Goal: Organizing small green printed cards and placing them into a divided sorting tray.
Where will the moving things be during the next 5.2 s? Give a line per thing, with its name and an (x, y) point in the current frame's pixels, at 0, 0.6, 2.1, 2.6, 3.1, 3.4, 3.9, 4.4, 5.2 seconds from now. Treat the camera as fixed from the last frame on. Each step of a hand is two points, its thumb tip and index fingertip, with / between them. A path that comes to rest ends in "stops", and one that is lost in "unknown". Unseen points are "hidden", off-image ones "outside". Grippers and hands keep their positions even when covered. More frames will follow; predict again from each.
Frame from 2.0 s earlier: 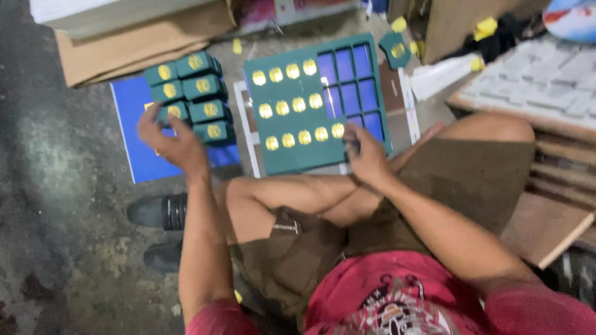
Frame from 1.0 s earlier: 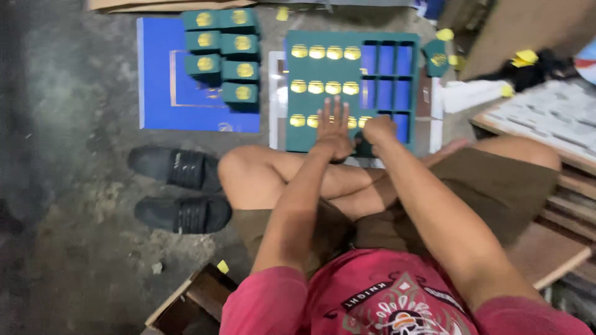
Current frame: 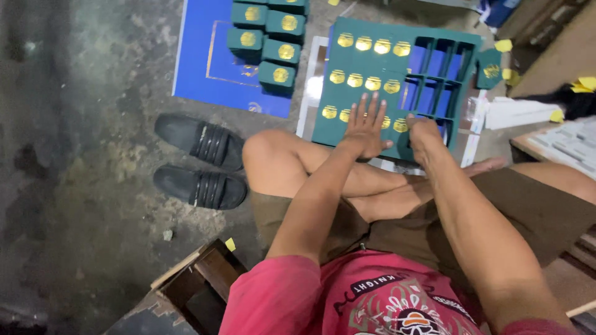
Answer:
bundle of small green cards with gold emblem: (399, 129) (399, 129) (400, 135) (401, 125) (396, 130) (397, 132) (400, 137) (389, 141) (397, 180)
left hand: (392, 140)/(382, 102) (388, 147)/(380, 104) (407, 129)/(387, 127) (422, 122)/(399, 128) (401, 122)/(388, 122) (407, 121)/(389, 117) (402, 141)/(399, 143) (412, 151)/(387, 133) (394, 184)/(390, 163)
right hand: (408, 114)/(413, 123) (409, 113)/(411, 118) (414, 111)/(412, 122) (409, 112)/(407, 124) (412, 113)/(409, 123) (408, 114)/(405, 123) (417, 116)/(406, 127) (410, 121)/(415, 124) (412, 176)/(408, 155)

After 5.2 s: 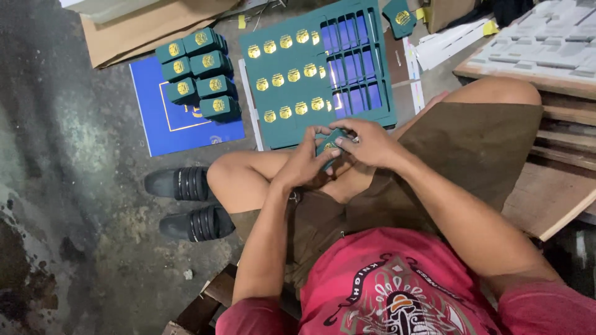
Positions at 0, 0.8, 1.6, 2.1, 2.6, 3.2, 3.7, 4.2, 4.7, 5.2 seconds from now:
bundle of small green cards with gold emblem: (331, 147) (364, 99) (367, 85) (297, 64) (310, 68) (316, 67) (321, 90) (334, 116) stops
tray-like stack of green die-cut sheets: (317, 74) (316, 75) (321, 70) (323, 57) stops
left hand: (337, 152)/(328, 135) (252, 82)/(241, 79) (256, 85)/(249, 82) (272, 63)/(294, 60) (279, 60)/(286, 55) (287, 47)/(289, 38) (302, 69)/(300, 81) (305, 98)/(317, 114) (317, 102)/(327, 121) (318, 100)/(323, 119)
right hand: (338, 138)/(332, 121) (370, 78)/(385, 68) (379, 68)/(389, 58) (312, 60)/(302, 27) (334, 76)/(333, 34) (330, 79)/(328, 31) (330, 91)/(324, 75) (346, 102)/(339, 100) (353, 103)/(347, 101) (352, 98)/(345, 98)

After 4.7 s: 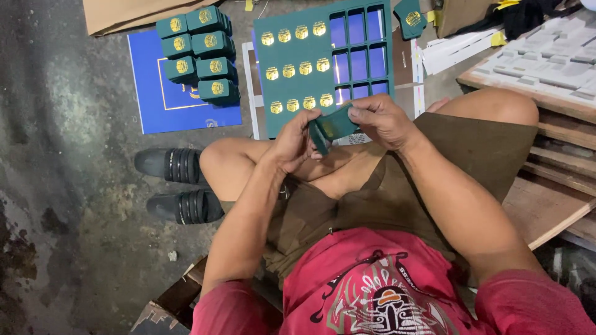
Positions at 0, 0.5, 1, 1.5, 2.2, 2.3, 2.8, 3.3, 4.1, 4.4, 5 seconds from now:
bundle of small green cards with gold emblem: (332, 126) (330, 126) (329, 126) (326, 120) (320, 125) (322, 127) (321, 133) (322, 136) (321, 142) stops
left hand: (316, 108)/(325, 128) (318, 107)/(321, 126) (321, 130)/(324, 116) (300, 97)/(314, 106) (302, 105)/(302, 110) (302, 107)/(311, 113) (309, 114)/(319, 117) (310, 119)/(319, 124) (311, 121)/(320, 130) stops
right hand: (353, 112)/(347, 109) (353, 107)/(345, 106) (347, 105)/(328, 116) (334, 123)/(327, 103) (337, 128)/(331, 116) (339, 124)/(333, 114) (347, 126)/(342, 120) (350, 129)/(345, 124) (353, 132)/(349, 129) stops

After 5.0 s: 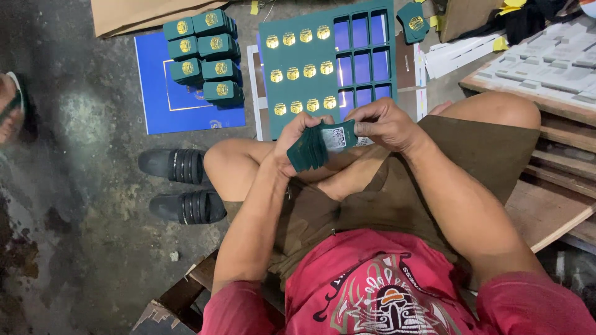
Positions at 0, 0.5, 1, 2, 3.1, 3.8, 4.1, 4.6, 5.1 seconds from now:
bundle of small green cards with gold emblem: (321, 142) (321, 141) (321, 143) (321, 140) (317, 131) (317, 136) (279, 128) (185, 110) (197, 99)
left hand: (315, 121)/(322, 132) (317, 120)/(322, 130) (318, 121)/(316, 128) (316, 119)/(320, 125) (309, 120)/(312, 117) (307, 130)/(304, 127) (275, 120)/(275, 116) (178, 112)/(174, 113) (191, 100)/(189, 102)
right hand: (355, 129)/(352, 128) (354, 129)/(350, 128) (354, 130)/(349, 128) (350, 122)/(349, 127) (330, 141)/(335, 130) (320, 148)/(319, 137) (311, 151)/(302, 114) (317, 141)/(306, 102) (321, 137)/(307, 102)

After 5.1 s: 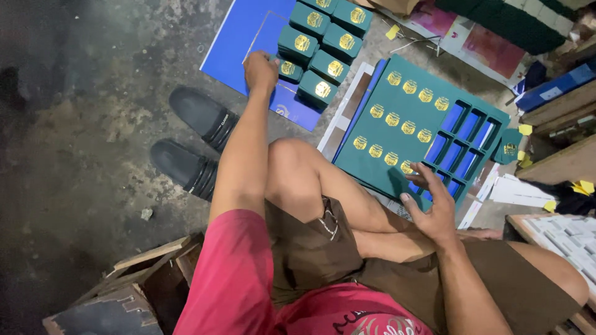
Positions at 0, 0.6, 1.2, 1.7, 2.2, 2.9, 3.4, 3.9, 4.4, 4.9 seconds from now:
tray-like stack of green die-cut sheets: (424, 133) (424, 133) (424, 133) (424, 133) (436, 140) stops
left hand: (275, 62)/(270, 63) (267, 59)/(255, 51) (425, 116)/(442, 104) (422, 88)/(422, 75) (398, 90)/(390, 75) (397, 92)/(393, 72) (397, 92)/(393, 75) (423, 94)/(420, 71) (413, 95)/(405, 68) (408, 97)/(408, 72)
right hand: (404, 198)/(419, 163) (421, 182)/(438, 159) (471, 141)/(486, 126) (437, 114)/(453, 107) (468, 124)/(473, 108) (515, 140)/(533, 133) (503, 167)/(513, 164) (498, 136)/(513, 127) (504, 128)/(504, 119) (480, 236)/(473, 210)

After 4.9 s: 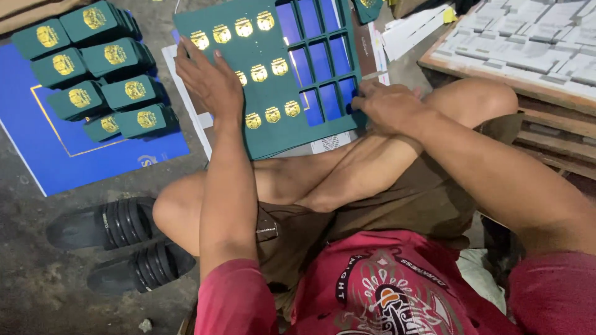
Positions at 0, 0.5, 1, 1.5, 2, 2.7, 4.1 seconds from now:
left hand: (217, 56)/(186, 38) (217, 53)/(188, 38) (221, 54)/(185, 36) (239, 55)/(220, 29) (242, 51)/(226, 26) (194, 56)/(179, 55) (198, 65)/(172, 55)
right hand: (377, 124)/(357, 105) (370, 113)/(367, 107) (352, 104)/(351, 91) (281, 36)/(283, 29) (270, 24)/(282, 21) (274, 30)/(277, 22) (266, 41)/(278, 24)

